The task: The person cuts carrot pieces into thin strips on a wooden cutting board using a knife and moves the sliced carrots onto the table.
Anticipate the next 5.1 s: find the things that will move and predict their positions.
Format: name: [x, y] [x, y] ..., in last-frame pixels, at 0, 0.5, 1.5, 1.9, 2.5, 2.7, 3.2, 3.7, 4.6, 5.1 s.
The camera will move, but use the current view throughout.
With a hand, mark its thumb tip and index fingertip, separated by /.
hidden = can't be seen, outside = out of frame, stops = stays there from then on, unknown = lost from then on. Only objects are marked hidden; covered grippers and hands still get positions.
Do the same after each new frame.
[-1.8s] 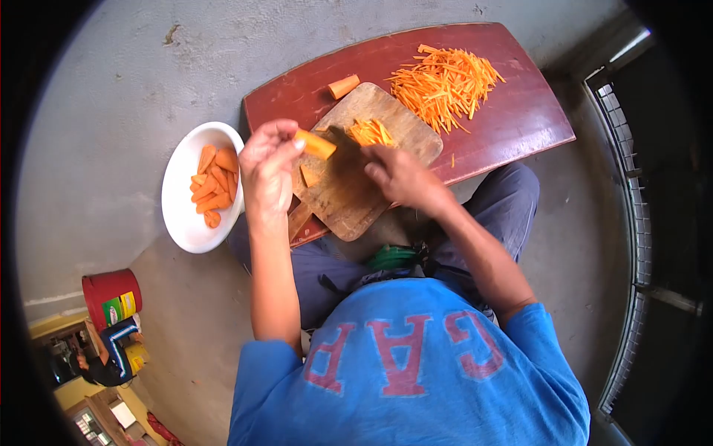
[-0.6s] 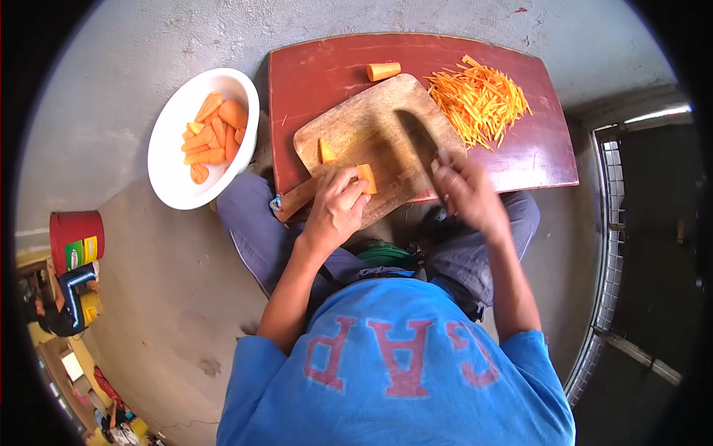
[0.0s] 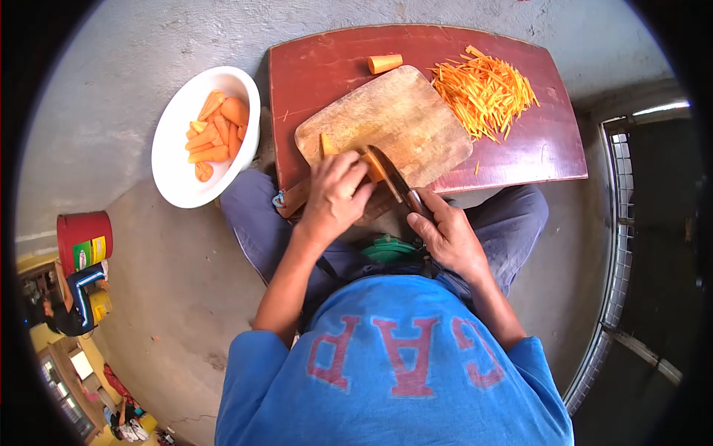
kitchen knife: [392, 178] [385, 176] [379, 173] [375, 173] [372, 168] [364, 159] [372, 170] [385, 161] [393, 173] [476, 96]
small tapered carrot slice: [328, 145] [328, 145] [328, 145] [328, 145] [328, 145] [328, 145] [328, 145] [328, 145] [337, 140] [373, 163]
left hand: [369, 185]/[365, 166] [369, 185]/[372, 166] [365, 181]/[373, 170] [363, 180]/[370, 171] [362, 179]/[370, 171] [363, 181]/[369, 173] [360, 179]/[367, 172] [356, 170]/[357, 165] [335, 148]/[334, 132] [370, 170]/[368, 159]
right hand: [411, 219]/[412, 197] [398, 216]/[398, 193] [391, 209]/[393, 190] [387, 208]/[390, 190] [386, 202]/[390, 190] [379, 194]/[383, 180] [385, 200]/[389, 189] [399, 197]/[405, 190] [422, 192]/[422, 195] [484, 104]/[485, 113]

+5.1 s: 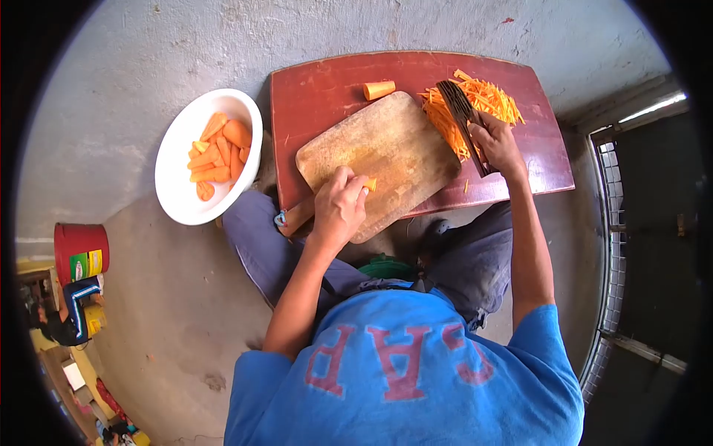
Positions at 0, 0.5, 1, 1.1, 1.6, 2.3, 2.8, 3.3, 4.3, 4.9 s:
kitchen knife: [463, 118] [387, 184] [384, 196] [385, 198] [380, 190] [369, 175] [373, 182] [366, 177] stops
left hand: [366, 190]/[365, 180] [362, 188]/[362, 172] [361, 189]/[363, 177] [362, 191]/[364, 177] [359, 193]/[363, 177] [359, 187]/[361, 178] [355, 190]/[361, 178] [353, 192]/[361, 177] stops
right hand: [471, 125]/[472, 134] [399, 215]/[402, 198] [400, 231]/[402, 211] [400, 237]/[401, 213] [394, 222]/[394, 202] [386, 206]/[389, 193] [389, 212]/[390, 199] [382, 207]/[384, 195] [382, 213]/[386, 201] [381, 207]/[381, 195]

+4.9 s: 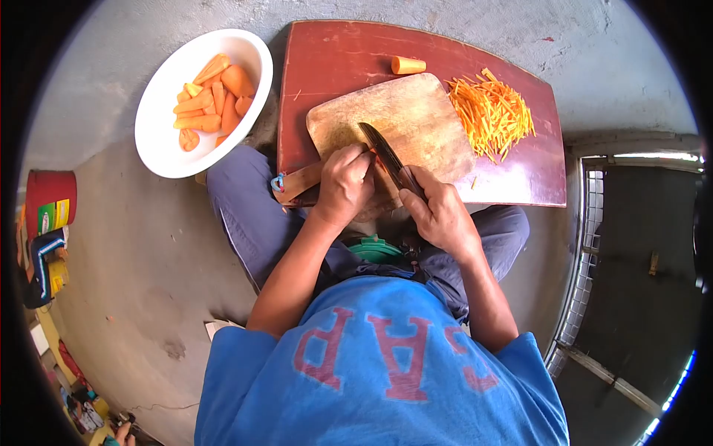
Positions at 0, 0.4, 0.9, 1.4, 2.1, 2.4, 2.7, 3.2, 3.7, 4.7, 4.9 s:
kitchen knife: [388, 157] [407, 153] [469, 139] [486, 142] [420, 166] [423, 161] [427, 181] [409, 200] [412, 196] [432, 158] [433, 159]
thick carrot chunk: [408, 66] [408, 66] [408, 66] [409, 64] [373, 137] [370, 140] [376, 146] [371, 171] [368, 170] [359, 169] [349, 168]
left hand: [363, 170]/[374, 153] [370, 159]/[376, 153] [372, 147]/[370, 143] [400, 64]/[407, 49] [375, 149]/[370, 120] [377, 151]/[371, 125] [381, 159]/[370, 139] [369, 178]/[375, 162] [367, 177]/[372, 158] [362, 175]/[358, 152] [351, 176]/[345, 152]
right hand: [403, 190]/[404, 177] [416, 192]/[420, 179] [486, 150]/[480, 160] [499, 167]/[486, 158] [430, 208]/[430, 186] [435, 205]/[435, 184] [436, 224]/[435, 206] [418, 254]/[421, 223] [427, 248]/[426, 219] [447, 204]/[451, 176] [455, 201]/[454, 171]

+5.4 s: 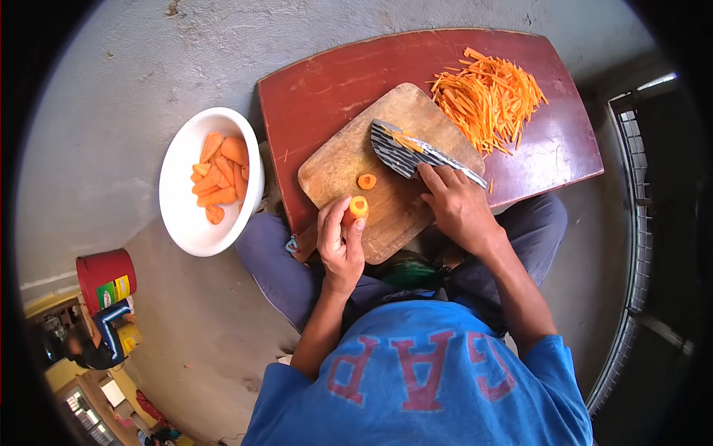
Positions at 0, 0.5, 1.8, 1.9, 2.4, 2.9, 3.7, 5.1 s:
kitchen knife: [410, 154] [410, 154] [414, 216] [414, 218] [388, 234] [387, 238] [382, 217] [379, 209]
left hand: [359, 217]/[349, 197] [350, 221]/[343, 200] [357, 220]/[334, 198] [361, 219]/[339, 196] [360, 217]/[350, 202] [358, 219]/[353, 201] [360, 218]/[353, 203] [354, 224]/[344, 209]
right hand: [428, 198]/[422, 165] [426, 199]/[421, 169] [440, 263]/[440, 226] [436, 263]/[438, 227] [414, 282]/[413, 246] [414, 290]/[410, 251] [412, 261]/[408, 239] [403, 245]/[403, 234]

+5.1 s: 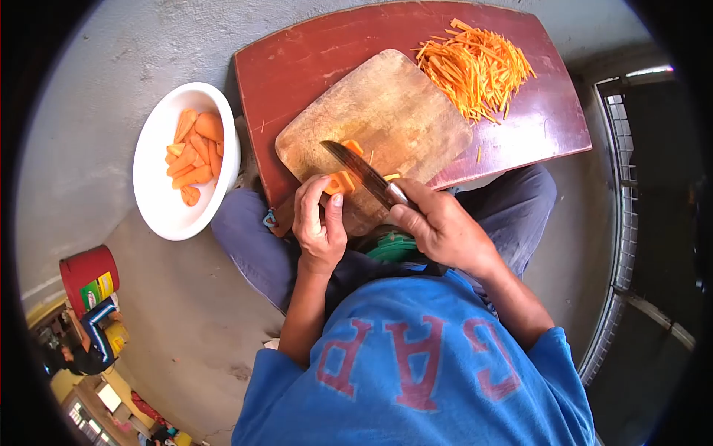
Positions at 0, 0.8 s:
kitchen knife: [364, 174] [402, 174]
right hand: [391, 212]/[391, 201] [424, 216]/[422, 190]

